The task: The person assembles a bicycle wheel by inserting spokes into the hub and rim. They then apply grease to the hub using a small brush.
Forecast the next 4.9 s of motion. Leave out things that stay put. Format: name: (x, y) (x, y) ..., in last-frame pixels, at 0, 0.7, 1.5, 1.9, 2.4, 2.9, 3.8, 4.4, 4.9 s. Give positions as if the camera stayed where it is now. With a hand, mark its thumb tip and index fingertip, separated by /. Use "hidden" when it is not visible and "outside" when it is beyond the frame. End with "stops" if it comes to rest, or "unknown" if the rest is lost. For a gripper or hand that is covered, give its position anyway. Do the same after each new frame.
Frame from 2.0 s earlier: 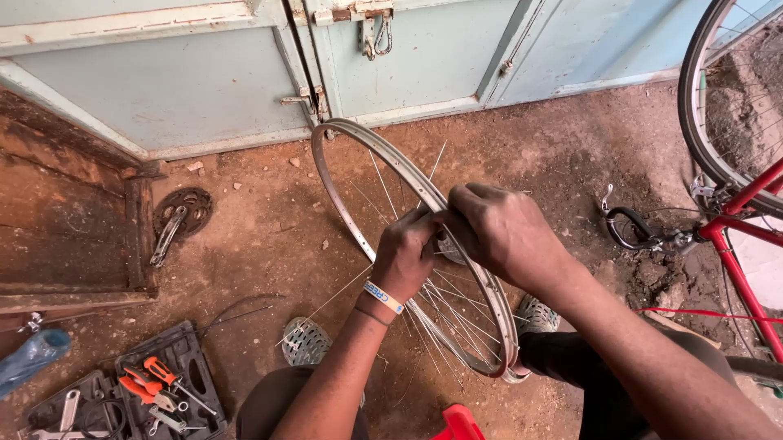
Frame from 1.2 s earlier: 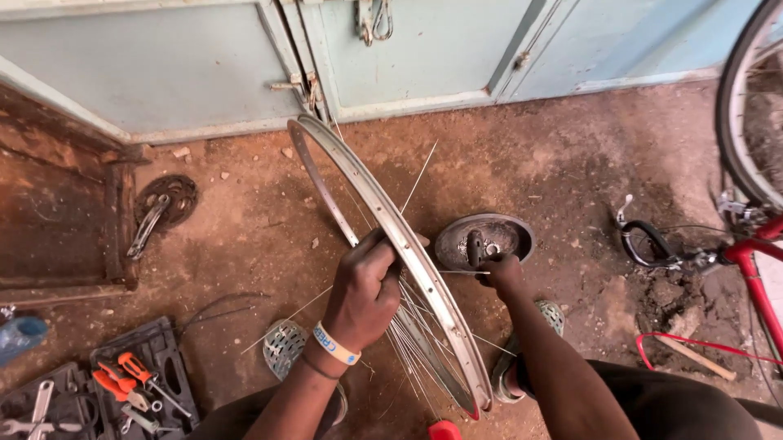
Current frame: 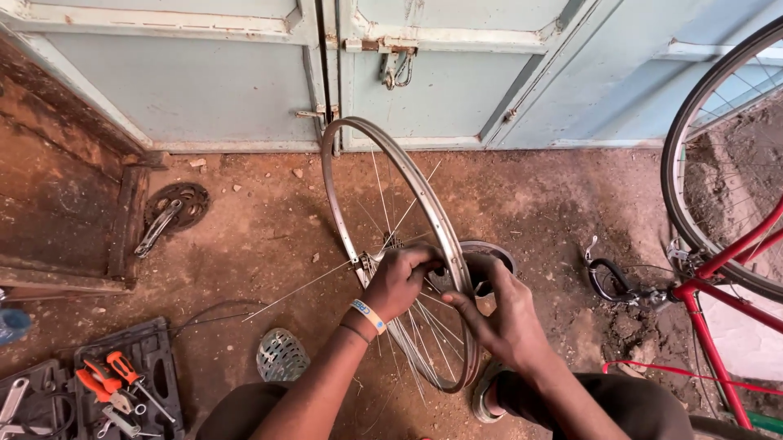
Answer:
silver bicycle wheel with loose spokes: (400, 254) (406, 286) (409, 287) stops
left hand: (432, 267)/(449, 265) (434, 256)/(451, 260) (446, 253)/(457, 257) (445, 252)/(456, 262) (448, 251)/(461, 252) (446, 250)/(459, 250) (446, 252)/(460, 253) (444, 253)/(453, 262) (450, 252)/(460, 262)
right hand: (444, 299)/(462, 259) (449, 242)/(459, 243) (444, 251)/(445, 247) (451, 244)/(460, 238) (453, 244)/(450, 240) (462, 239)/(466, 237) (457, 237)/(462, 233) (454, 244)/(459, 230) (462, 239)/(462, 242)

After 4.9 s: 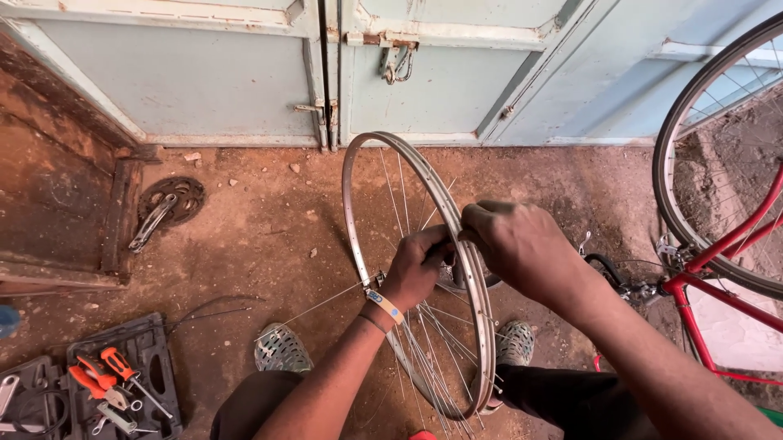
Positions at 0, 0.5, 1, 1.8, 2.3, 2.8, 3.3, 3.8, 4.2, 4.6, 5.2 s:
silver bicycle wheel with loose spokes: (418, 275) (414, 269) (422, 261) (401, 274) (404, 264) (406, 263) (402, 282) (383, 298) (385, 285) stops
left hand: (455, 244)/(465, 253) (433, 247)/(453, 253) (420, 254)/(447, 249) (422, 243)/(439, 221) (395, 252)/(404, 257) (439, 263)/(451, 268) (435, 247)/(446, 252) (429, 248)/(432, 261) (430, 249)/(434, 260) (433, 251)/(436, 260) (428, 244)/(431, 255)
right hand: (469, 231)/(468, 233) (497, 221)/(497, 218) (474, 273)/(477, 277) (449, 305)/(471, 315) (455, 273)/(464, 282) (454, 261)/(459, 265) (450, 240)/(451, 247) (449, 236)/(458, 242) (446, 240)/(442, 237) (453, 249)/(452, 231) (446, 240)/(448, 226)

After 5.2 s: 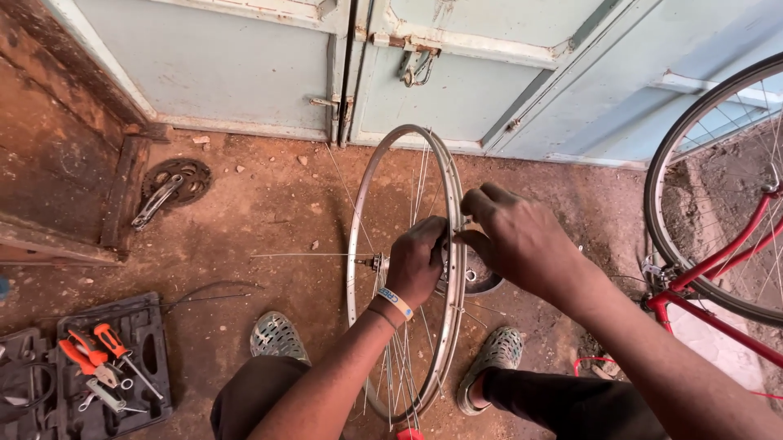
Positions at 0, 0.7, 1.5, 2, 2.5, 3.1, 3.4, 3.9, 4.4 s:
silver bicycle wheel with loose spokes: (406, 271) (401, 262) (405, 259) (407, 260) (428, 245) (410, 251) (400, 255) (395, 252) (404, 242)
left hand: (445, 237)/(448, 247) (436, 229)/(444, 236) (442, 228)/(453, 228) (431, 230)/(446, 232) (424, 242)/(444, 244) (419, 229)/(440, 221) (417, 227)/(434, 225) (419, 213)/(428, 215) (448, 242)/(455, 234)
right hand: (466, 232)/(469, 220) (462, 226)/(469, 217) (461, 214)/(472, 216) (528, 168)/(526, 160) (464, 288)/(458, 287) (482, 249)/(488, 261) (455, 290)/(462, 280) (446, 272)/(457, 273) (453, 235)/(459, 242)

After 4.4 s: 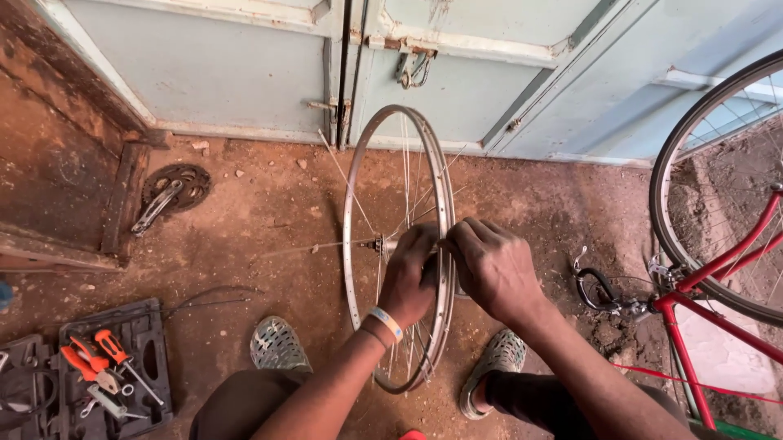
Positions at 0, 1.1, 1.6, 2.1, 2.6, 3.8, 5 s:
silver bicycle wheel with loose spokes: (399, 248) (397, 269) (391, 272) (397, 277) (396, 276) (396, 279) (419, 262)
left hand: (444, 247)/(451, 239) (448, 240)/(448, 246) (447, 234)/(451, 238) (444, 242)/(455, 246) (447, 244)/(455, 248) (451, 250)/(455, 254) (436, 250)/(449, 257)
right hand: (449, 240)/(455, 248) (456, 220)/(469, 228) (449, 226)/(452, 220) (462, 222)/(475, 230) (461, 235)/(467, 230) (464, 229)/(461, 230) (490, 256)/(491, 259)

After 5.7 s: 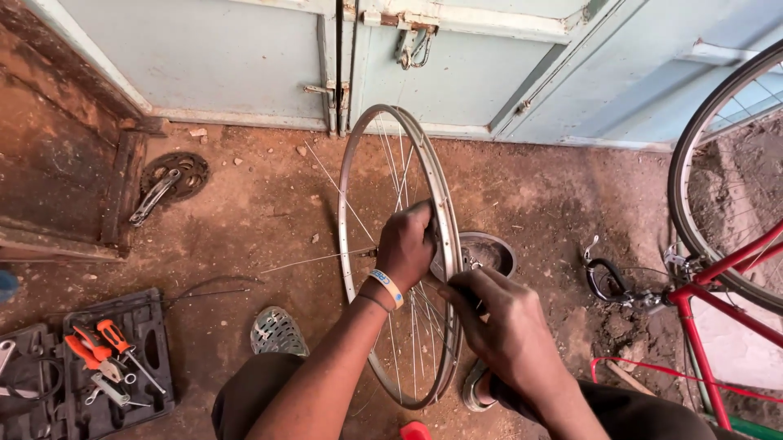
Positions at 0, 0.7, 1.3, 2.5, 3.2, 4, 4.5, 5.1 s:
silver bicycle wheel with loose spokes: (400, 257) (395, 245) (381, 261) (400, 265) (404, 260) stops
left hand: (431, 220)/(434, 231) (437, 240)/(426, 233) (440, 245)/(461, 242) (460, 242)/(472, 250) (467, 246)/(472, 252) (459, 248)/(457, 269) (459, 241)/(461, 256) (466, 249)/(465, 263)
right hand: (440, 295)/(445, 288) (454, 263)/(454, 254) (451, 256)/(445, 249) (494, 246)/(496, 250) (488, 254)/(488, 246) (496, 248)/(497, 250) (479, 249)/(477, 243) (484, 250)/(480, 237)

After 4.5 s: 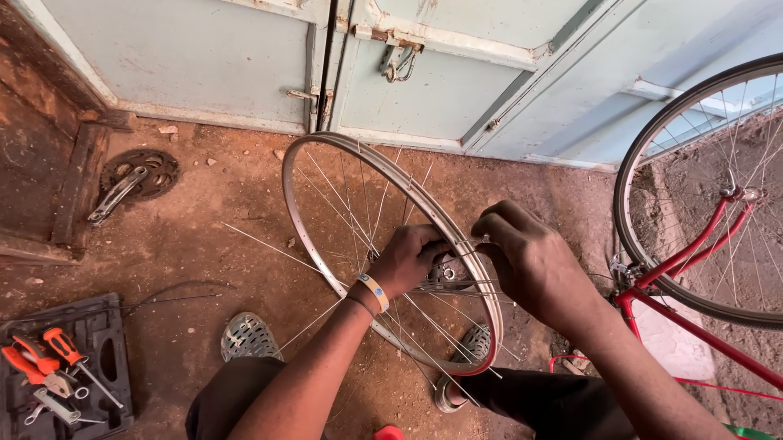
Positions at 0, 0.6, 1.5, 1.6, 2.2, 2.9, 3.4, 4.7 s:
silver bicycle wheel with loose spokes: (393, 254) (396, 255) (394, 249) (393, 247) (412, 245) (390, 242) (393, 238) (378, 239)
left hand: (450, 241)/(452, 255) (456, 249)/(454, 262) (442, 237)/(443, 252) (435, 236)/(438, 253) (424, 249)/(434, 266) (417, 231)/(410, 246) (411, 206)/(420, 205) (420, 253)/(435, 252)
right hand: (473, 247)/(471, 241) (477, 248)/(474, 236) (491, 217)/(489, 208) (516, 200)/(515, 194) (455, 276)/(457, 277) (487, 270)/(476, 263) (463, 257)/(460, 254) (429, 228)/(429, 229)

